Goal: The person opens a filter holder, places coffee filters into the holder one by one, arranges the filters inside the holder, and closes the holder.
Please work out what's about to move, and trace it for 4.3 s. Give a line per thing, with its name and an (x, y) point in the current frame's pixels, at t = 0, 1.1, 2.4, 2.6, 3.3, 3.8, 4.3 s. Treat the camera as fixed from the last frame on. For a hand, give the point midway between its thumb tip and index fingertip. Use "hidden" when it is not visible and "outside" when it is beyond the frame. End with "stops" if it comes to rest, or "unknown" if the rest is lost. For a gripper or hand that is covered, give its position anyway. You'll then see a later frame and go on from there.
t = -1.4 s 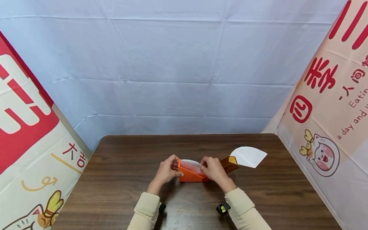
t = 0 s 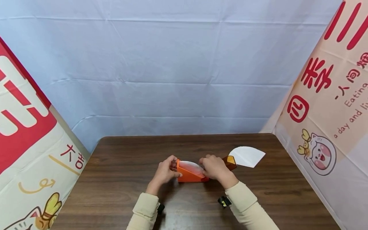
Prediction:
right hand: (205, 168) (215, 158) (241, 148) (244, 149) (250, 150) (255, 151) (257, 152)

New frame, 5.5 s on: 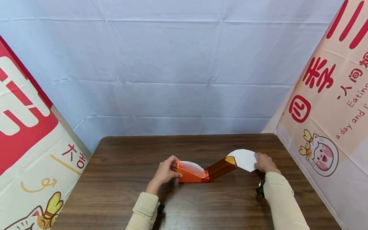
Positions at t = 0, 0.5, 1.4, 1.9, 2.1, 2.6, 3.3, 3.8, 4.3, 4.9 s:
white paper coffee filter: (245, 159) (244, 159) (248, 158) (248, 157) (248, 156) (246, 152) (242, 150) (236, 145) (229, 145) (219, 147)
right hand: (261, 160) (261, 160) (264, 155) (263, 154) (263, 153) (262, 150) (259, 148) (254, 146) (247, 146) (237, 148)

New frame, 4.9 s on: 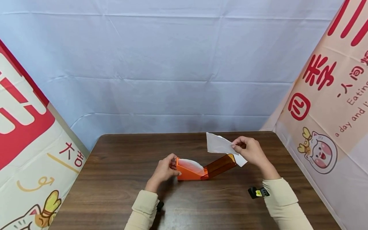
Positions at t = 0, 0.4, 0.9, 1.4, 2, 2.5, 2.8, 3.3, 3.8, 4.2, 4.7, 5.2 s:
white paper coffee filter: (219, 145) (212, 146) (205, 151) (201, 154) (198, 155) (197, 158) (195, 159) (192, 160) (192, 162) (190, 163) stops
right hand: (237, 146) (231, 147) (223, 151) (219, 153) (214, 154) (213, 156) (211, 158) (210, 160) (208, 162) (206, 165) (205, 167) (204, 168)

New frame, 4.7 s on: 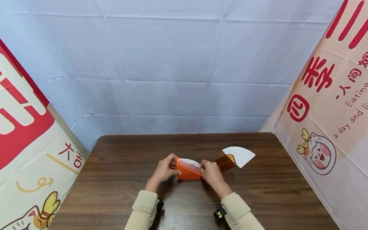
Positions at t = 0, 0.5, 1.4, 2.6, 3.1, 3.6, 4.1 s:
left hand: (184, 167) (184, 167) (186, 161) stops
right hand: (205, 168) (204, 169) (205, 167) (227, 150) (234, 146) (237, 149) (240, 151)

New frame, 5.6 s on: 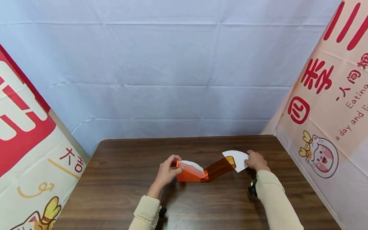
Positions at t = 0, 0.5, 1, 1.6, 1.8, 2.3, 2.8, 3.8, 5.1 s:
white paper coffee filter: (237, 159) (237, 159) (235, 158) (231, 151) (230, 149) (229, 143) (218, 142) (199, 156) (194, 163)
right hand: (252, 157) (253, 160) (254, 161) (250, 156) (249, 154) (248, 150) (240, 148) (221, 157) (215, 162)

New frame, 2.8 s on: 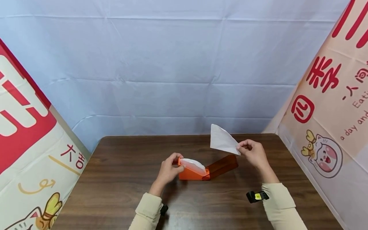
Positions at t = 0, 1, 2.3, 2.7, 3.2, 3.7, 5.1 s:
white paper coffee filter: (222, 141) (202, 154) (197, 161) (195, 164) stops
right hand: (242, 147) (224, 155) (217, 160) (215, 163) (212, 163) (210, 165) (207, 171)

